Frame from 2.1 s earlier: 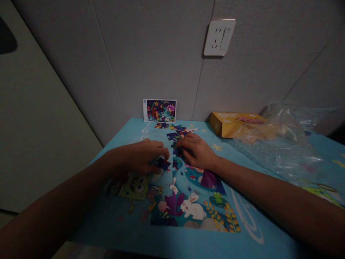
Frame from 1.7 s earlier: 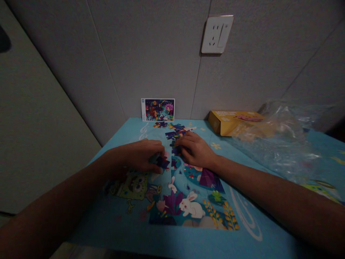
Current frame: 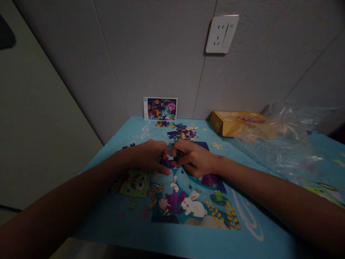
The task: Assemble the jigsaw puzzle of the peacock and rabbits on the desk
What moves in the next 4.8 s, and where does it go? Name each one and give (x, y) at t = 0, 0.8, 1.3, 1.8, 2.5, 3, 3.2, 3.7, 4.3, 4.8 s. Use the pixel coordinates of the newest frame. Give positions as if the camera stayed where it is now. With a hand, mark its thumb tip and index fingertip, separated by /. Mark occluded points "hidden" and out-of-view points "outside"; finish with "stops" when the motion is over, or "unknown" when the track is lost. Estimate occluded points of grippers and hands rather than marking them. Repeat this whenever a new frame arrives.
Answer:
purple puzzle piece with yellow leaves: hidden hidden hidden (182, 141) (180, 137) (169, 134) (158, 137) (159, 137) (159, 137) hidden
puzzle piece with orange animal: hidden hidden hidden hidden hidden hidden (186, 135) (183, 136) (182, 138) (176, 138)
dark blue and maroon puzzle piece: hidden hidden (143, 153) (153, 149) stops
left hand: (169, 176)/(165, 160) (161, 155)/(163, 154) (145, 147)/(138, 142) (154, 150)/(147, 146) (169, 154)/(173, 132) (168, 152)/(169, 131) (162, 147)/(160, 132) (163, 150)/(162, 131) (161, 147)/(159, 132) (169, 156)/(173, 128)
right hand: (185, 163)/(175, 170) (185, 155)/(177, 155) (188, 144)/(201, 144) (187, 143)/(201, 144) (183, 141)/(185, 135) (182, 142)/(183, 126) (183, 140)/(185, 132) (183, 139)/(186, 132) (183, 140)/(187, 131) (180, 142)/(182, 130)

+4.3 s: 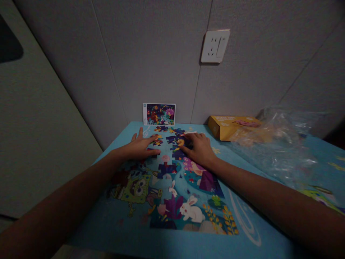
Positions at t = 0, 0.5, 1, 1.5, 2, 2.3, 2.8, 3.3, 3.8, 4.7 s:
teal puzzle piece with rabbit ear: hidden hidden hidden hidden hidden hidden (190, 140) (191, 141) (190, 138) (170, 167)
red-brown puzzle piece: hidden hidden hidden hidden (185, 138) (184, 137) (180, 139) (158, 139) stops
puzzle piece with orange animal: (181, 143) (174, 143) (156, 140) hidden hidden hidden hidden hidden hidden hidden
dark purple puzzle piece: hidden hidden (184, 142) (176, 142) (158, 138) (157, 138) hidden hidden hidden hidden
left hand: (160, 152)/(158, 137) (168, 161)/(171, 133) (162, 152)/(158, 136) (168, 160)/(172, 135) (159, 149)/(158, 138) (160, 149)/(159, 139) (167, 158)/(173, 136) (158, 148)/(157, 137) (158, 148)/(161, 136) (169, 159)/(166, 156)
right hand: (181, 145)/(185, 136) (178, 147)/(180, 135) (180, 146)/(180, 138) (178, 147)/(181, 138) (183, 143)/(188, 135) (185, 141)/(188, 134) (182, 146)/(182, 130) (190, 143)/(197, 130) (192, 142)/(193, 131) (171, 159)/(172, 158)

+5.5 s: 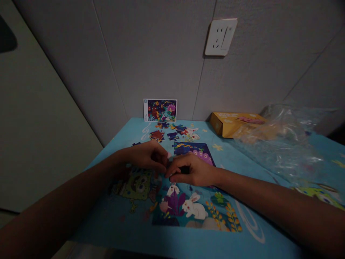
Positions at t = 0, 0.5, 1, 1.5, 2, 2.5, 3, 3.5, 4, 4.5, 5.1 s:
teal puzzle piece with rabbit ear: (167, 178) (165, 181) (166, 180) (167, 181) (167, 181) (167, 181) (165, 181) (168, 180) (167, 181) (167, 181) (172, 183)
left hand: (165, 175)/(163, 172) (161, 190)/(163, 173) (161, 192)/(163, 173) (164, 190)/(156, 180) (163, 192)/(154, 181) (163, 194)/(154, 182) (162, 192)/(153, 180) (164, 184)/(151, 175) (171, 179)/(154, 173) (159, 172)/(161, 159) (165, 172)/(168, 164)
right hand: (170, 183)/(166, 179) (170, 183)/(167, 185) (170, 186)/(169, 185) (174, 181)/(173, 184) (176, 182)/(173, 186) (175, 185)/(181, 192) (173, 204)/(183, 209) (178, 179)/(186, 185) (183, 158)/(192, 162) (180, 151)/(180, 146) (183, 148)/(182, 145)

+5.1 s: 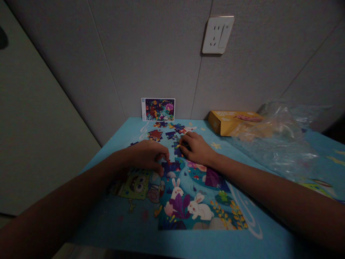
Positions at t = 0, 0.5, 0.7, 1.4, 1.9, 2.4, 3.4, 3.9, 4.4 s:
puzzle piece with pink flower: hidden hidden hidden (184, 128) (183, 127) (171, 132) (176, 147) (178, 149) (181, 151)
blue puzzle piece: (179, 127) (179, 127) (179, 127) (179, 127) hidden hidden (178, 127) (171, 144) (185, 146)
left hand: (163, 171)/(167, 163) (164, 169)/(162, 166) (153, 131)/(151, 134) (142, 126)/(141, 130) (162, 141)/(166, 119) (164, 144)/(168, 132) (164, 154)/(174, 148) (166, 151)/(165, 143) (167, 147)/(163, 127)
right hand: (182, 147)/(181, 145) (181, 146)/(183, 147) (175, 139)/(177, 142) (183, 128)/(186, 125) (182, 130)/(185, 121) (177, 128)/(176, 123) (179, 130)/(178, 126) (175, 148)/(172, 144) (193, 139)/(192, 136)

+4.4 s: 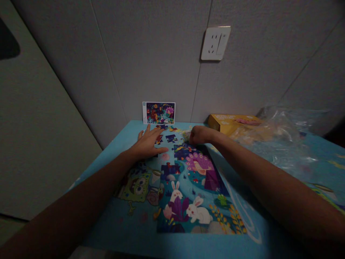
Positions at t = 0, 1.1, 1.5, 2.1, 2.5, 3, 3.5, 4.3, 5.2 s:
red-brown puzzle piece: (159, 138) (156, 137) (156, 137) (173, 138) (187, 146) (188, 146) (188, 147) hidden hidden
dark purple puzzle piece: hidden hidden hidden hidden (157, 137) (161, 135) (187, 140) hidden hidden
navy puzzle piece: (171, 138) (175, 135) (191, 140) (192, 143) hidden hidden hidden hidden hidden
left hand: (167, 150)/(164, 130) (159, 141)/(158, 134) (159, 142)/(158, 130) (168, 146)/(173, 129) (152, 138)/(152, 131) (162, 142)/(158, 132) (149, 129)/(150, 126) (163, 134)/(158, 131) (157, 139)/(152, 135)
right hand: (192, 142)/(192, 139) (180, 136)/(176, 132) (193, 137)/(195, 139) (175, 132)/(179, 137) (189, 141)/(192, 138) (170, 134)/(171, 133) (188, 136)/(191, 138) (166, 137)/(167, 137) (184, 138)/(180, 134)

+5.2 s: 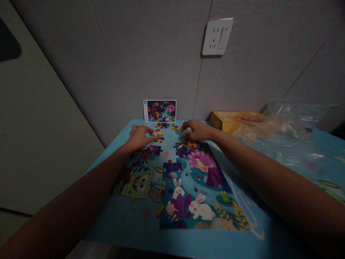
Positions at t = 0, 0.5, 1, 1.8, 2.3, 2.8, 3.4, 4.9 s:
purple puzzle piece with yellow leaves: (160, 139) (159, 138) (158, 138) (164, 132) (157, 130) (166, 136) (169, 144) (170, 153)
puzzle piece with orange animal: (157, 133) (179, 138) (187, 146) (184, 147) (175, 140) hidden hidden hidden
left hand: (158, 137)/(153, 133) (166, 139)/(164, 128) (160, 142)/(157, 138) (167, 134)/(164, 133) (161, 133)/(162, 125) (169, 137)/(162, 136) (167, 144)/(167, 139) (168, 159)/(165, 153)
right hand: (185, 136)/(181, 131) (181, 135)/(184, 138) (187, 145)/(187, 135) (183, 154)/(183, 137) (182, 139)/(183, 125) (176, 146)/(174, 141) (171, 141)/(177, 145) (171, 159)/(176, 152)

